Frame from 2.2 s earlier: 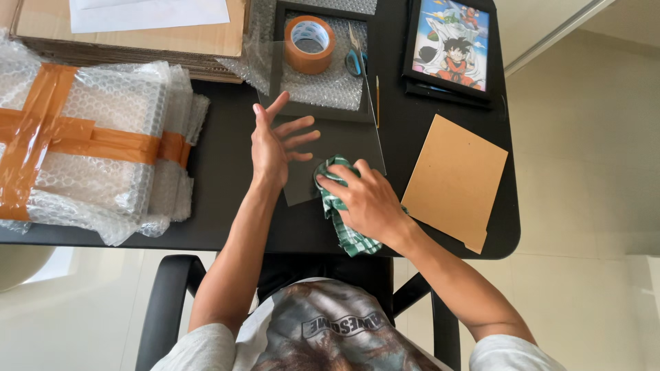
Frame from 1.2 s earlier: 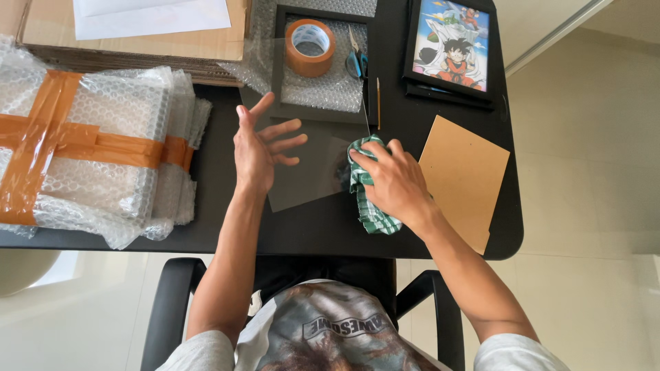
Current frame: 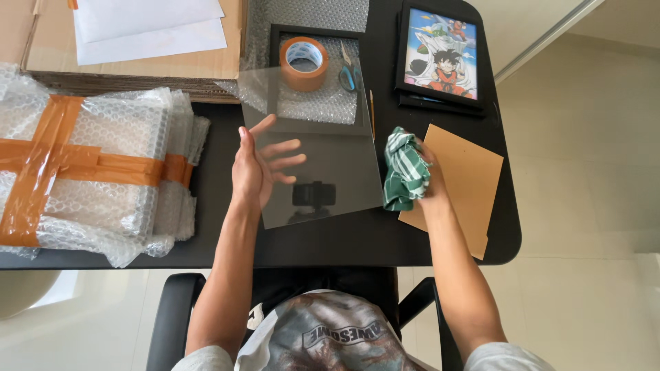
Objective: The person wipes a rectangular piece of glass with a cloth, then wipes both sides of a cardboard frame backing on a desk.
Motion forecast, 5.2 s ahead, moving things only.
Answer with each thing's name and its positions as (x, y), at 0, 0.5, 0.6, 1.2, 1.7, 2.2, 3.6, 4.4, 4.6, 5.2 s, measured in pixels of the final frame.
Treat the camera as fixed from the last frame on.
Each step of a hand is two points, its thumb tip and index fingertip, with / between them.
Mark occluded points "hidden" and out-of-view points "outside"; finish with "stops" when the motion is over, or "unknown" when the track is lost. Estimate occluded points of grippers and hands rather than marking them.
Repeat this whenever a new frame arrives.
clear rectangular glass pane: (309, 142) (329, 137) (334, 118) (294, 141) (307, 163) (327, 175) (323, 185) (333, 189) (335, 191) (339, 195)
green and white checked cloth: (405, 169) (374, 190) (379, 186) (332, 218) (311, 216) (307, 202) (358, 152) (296, 171) (303, 154) (310, 155)
left hand: (240, 126)/(272, 117) (258, 122)/(288, 112) (269, 119)/(271, 103) (260, 132)/(303, 104) (273, 136)/(343, 130) (306, 141)/(344, 129) (295, 147)/(340, 138) (330, 155)/(311, 149) (315, 165)/(304, 160) (314, 151)/(333, 152)
right hand: (393, 156)/(389, 131) (363, 186)/(373, 159) (365, 180)/(376, 165) (337, 234)/(309, 203) (307, 236)/(286, 207) (310, 211)/(282, 189) (353, 155)/(343, 130) (317, 157)/(300, 127) (303, 164)/(283, 137) (304, 153)/(289, 129)

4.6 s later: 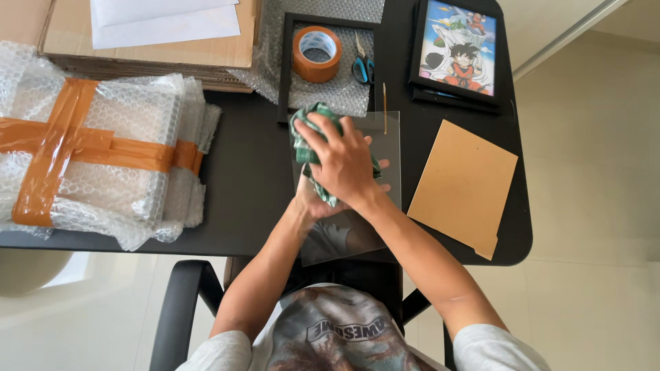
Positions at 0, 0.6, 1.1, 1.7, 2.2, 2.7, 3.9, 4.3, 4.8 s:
clear rectangular glass pane: (345, 185) (348, 189) (337, 181) (335, 185) (324, 170) (313, 160) (311, 140) (313, 154) (316, 180)
green and white checked cloth: (315, 146) (321, 148) (341, 172) (364, 156) (379, 194) (386, 191) (367, 215) (377, 211) (387, 232)
left hand: (326, 158)/(315, 153) (326, 145)/(345, 146) (312, 136)/(357, 143) (302, 141)/(351, 130) (292, 137)/(344, 120) (265, 129)/(315, 105) (266, 114)/(313, 88) (274, 145)/(312, 116) (284, 176)/(307, 151)
right hand: (314, 157)/(294, 129) (315, 146)/(301, 121) (341, 169)/(329, 139) (360, 153)/(356, 121) (373, 191)/(362, 162) (380, 188)/(365, 160) (362, 217)/(348, 188) (373, 208)/(365, 177) (372, 218)/(387, 186)

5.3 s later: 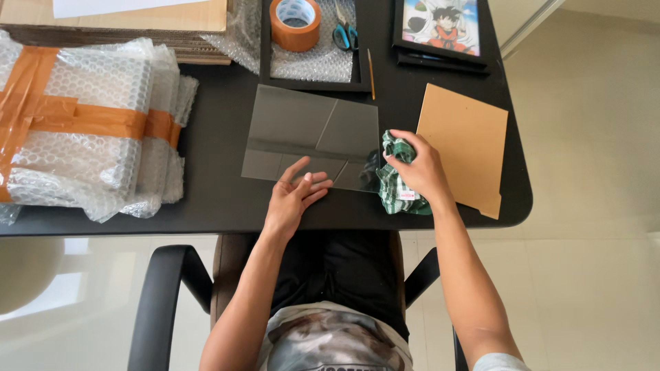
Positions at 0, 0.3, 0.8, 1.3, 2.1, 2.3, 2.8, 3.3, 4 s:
clear rectangular glass pane: (312, 139) (312, 138) (309, 138) (311, 141) (311, 144) (314, 146) (314, 144) (312, 138) (293, 114)
green and white checked cloth: (398, 177) (375, 159) (380, 207) (322, 186) (339, 154) (304, 176) (326, 166) (361, 130) (379, 136)
left hand: (310, 177)/(306, 158) (309, 178)/(304, 156) (305, 179)/(301, 158) (261, 165)/(293, 159) (271, 165)/(298, 158) (277, 166)/(302, 158) (279, 165)/(300, 157) (293, 183)/(299, 160) (271, 171)/(273, 137)
right hand: (385, 158)/(389, 131) (371, 146)/(364, 124) (380, 207)/(361, 180) (312, 183)/(295, 164) (334, 152)/(319, 129) (299, 169)/(272, 149) (321, 161)/(297, 140) (360, 132)/(346, 95) (370, 107)/(376, 85)

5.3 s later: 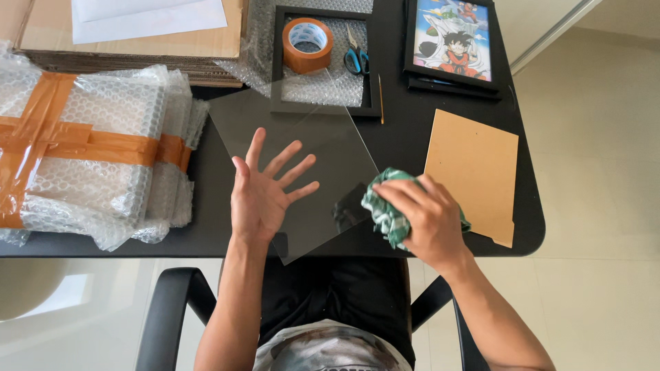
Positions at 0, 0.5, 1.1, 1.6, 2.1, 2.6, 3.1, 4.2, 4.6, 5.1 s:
clear rectangular glass pane: (297, 165) (295, 171) (309, 175) (320, 183) (323, 185) (329, 191) (334, 194) (328, 193) (307, 177) (285, 159)
green and white checked cloth: (394, 208) (370, 189) (337, 215) (327, 206) (325, 190) (317, 176) (315, 162) (363, 154) (359, 179) (365, 205)
left hand: (231, 156)/(262, 131) (238, 165)/(264, 136) (255, 167)/(278, 139) (249, 175)/(290, 144) (255, 172)/(299, 149) (259, 175)/(306, 153) (267, 174)/(311, 154) (259, 182)/(303, 152) (234, 178)/(275, 144) (214, 165)/(249, 133)
right hand: (378, 212)/(374, 196) (367, 196)/(346, 166) (341, 222)/(316, 188) (293, 229)/(280, 194) (288, 198)/(283, 152) (281, 176)/(269, 140) (274, 154)/(266, 120) (353, 128)/(356, 103) (344, 158)/(346, 131) (350, 191)/(349, 166)

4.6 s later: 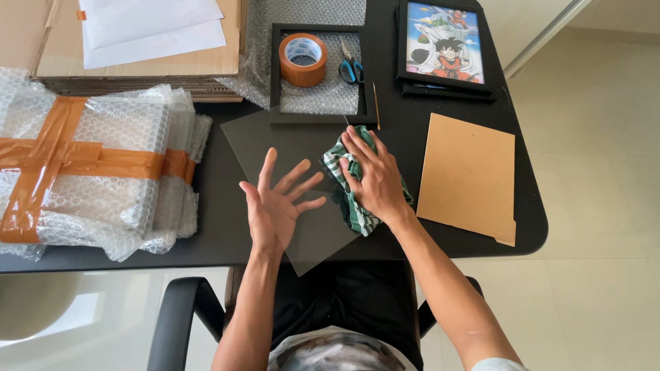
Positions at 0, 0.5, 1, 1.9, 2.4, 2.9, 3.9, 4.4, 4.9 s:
clear rectangular glass pane: (305, 180) (284, 164) (273, 156) (307, 167) (305, 188) (274, 206) (239, 124) (231, 122) (329, 137)
green and white checked cloth: (357, 181) (364, 206) (362, 216) (342, 184) (320, 238) (259, 197) (232, 127) (249, 158) (319, 109)
left hand: (235, 184)/(274, 150) (217, 172)/(249, 141) (203, 166)/(233, 135) (242, 170)/(273, 143) (237, 187)/(270, 162) (196, 208)/(241, 184) (166, 137)/(217, 125) (139, 140)/(185, 110) (259, 123)/(292, 108)
right hand: (341, 161)/(342, 136) (348, 193)/(347, 169) (350, 206)/(344, 180) (331, 173)/(325, 152) (294, 264)/(274, 241) (256, 211)/(205, 188) (207, 142)/(179, 115) (230, 186)/(190, 165) (302, 119)/(287, 78)

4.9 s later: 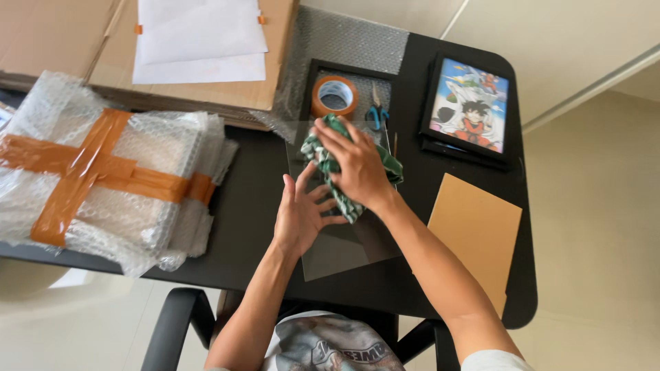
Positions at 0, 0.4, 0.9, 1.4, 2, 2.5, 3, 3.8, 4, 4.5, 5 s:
clear rectangular glass pane: (344, 196) (389, 181) (333, 192) (321, 174) (301, 143) (333, 148) (334, 143) (388, 126) (352, 157) (348, 181) (331, 198)
green and white checked cloth: (340, 167) (392, 224) (366, 162) (376, 227) (395, 225) (384, 222) (388, 212) (414, 225) (373, 229) (381, 181) (364, 197)
left hand: (282, 175)/(315, 161) (329, 151)/(358, 140) (266, 168)/(304, 152) (255, 157)/(286, 141) (237, 149)/(265, 123) (263, 161)/(289, 136) (262, 160)/(286, 135) (296, 128)/(333, 114) (283, 126)/(324, 114) (290, 144)/(328, 133) (275, 167)/(313, 153)
right hand: (323, 173)/(316, 133) (371, 234)/(360, 189) (347, 161)/(340, 127) (355, 225)/(350, 198) (394, 207)/(389, 204) (393, 189)/(388, 190) (393, 178)/(390, 180) (410, 206)/(425, 192) (338, 234)/(326, 222) (378, 186)/(372, 148) (333, 201)/(333, 163)

